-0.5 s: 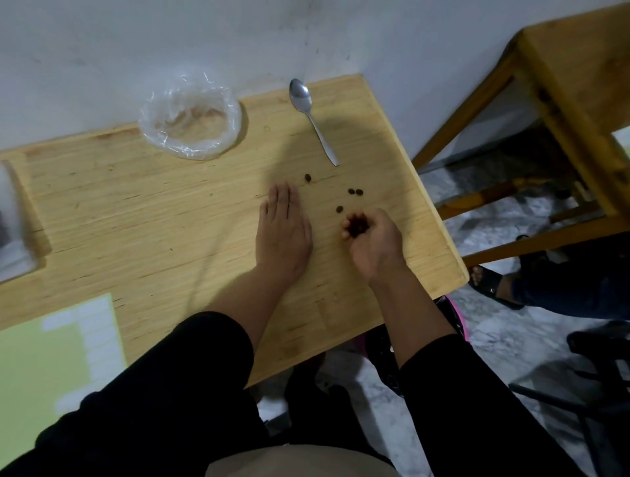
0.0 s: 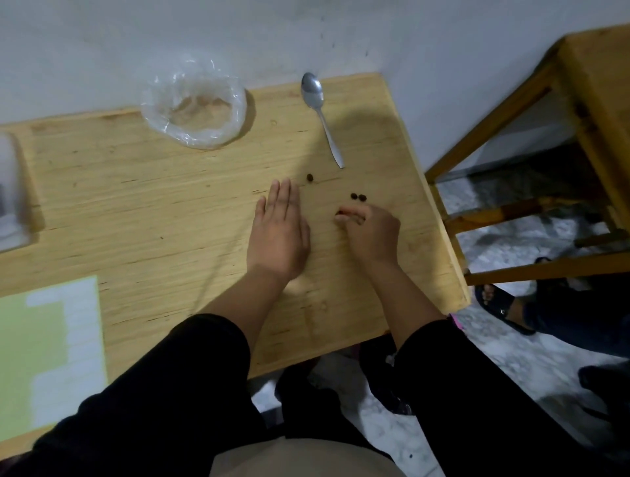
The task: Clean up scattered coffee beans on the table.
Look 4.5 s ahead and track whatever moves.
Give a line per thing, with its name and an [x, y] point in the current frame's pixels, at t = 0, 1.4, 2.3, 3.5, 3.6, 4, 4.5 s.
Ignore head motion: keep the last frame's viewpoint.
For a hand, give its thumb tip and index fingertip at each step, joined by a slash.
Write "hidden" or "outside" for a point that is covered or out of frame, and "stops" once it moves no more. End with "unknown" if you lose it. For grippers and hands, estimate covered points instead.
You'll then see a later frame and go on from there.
handful of coffee beans: hidden [320, 184] hidden [373, 204] [372, 204] [367, 207] [391, 262]
left hand: [301, 214]/[290, 180] [279, 186]/[266, 154] [329, 197]/[318, 164] [328, 196]/[318, 165] [328, 197]/[318, 165] [330, 198]/[318, 165] [331, 208]/[325, 174]
right hand: [339, 214]/[340, 205] [304, 177]/[307, 172] [375, 192]/[369, 191] [352, 197]/[354, 191] [352, 197]/[353, 191] [352, 197]/[353, 195] [378, 242]/[374, 240]

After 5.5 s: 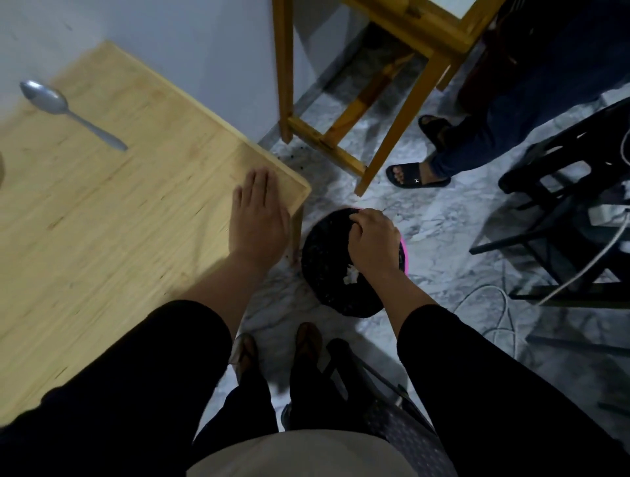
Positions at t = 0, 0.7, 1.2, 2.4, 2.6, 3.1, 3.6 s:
clear plastic bag with rolled rim: outside outside outside outside outside [137, 126] [348, 200]
left hand: [281, 205]/[267, 183] [278, 138]/[262, 110] outside outside outside [175, 223]/[172, 201] [240, 229]/[226, 207]
right hand: [356, 218]/[352, 213] [311, 134]/[323, 108] [46, 110]/[46, 60] outside outside [186, 170]/[187, 163] [359, 233]/[362, 228]

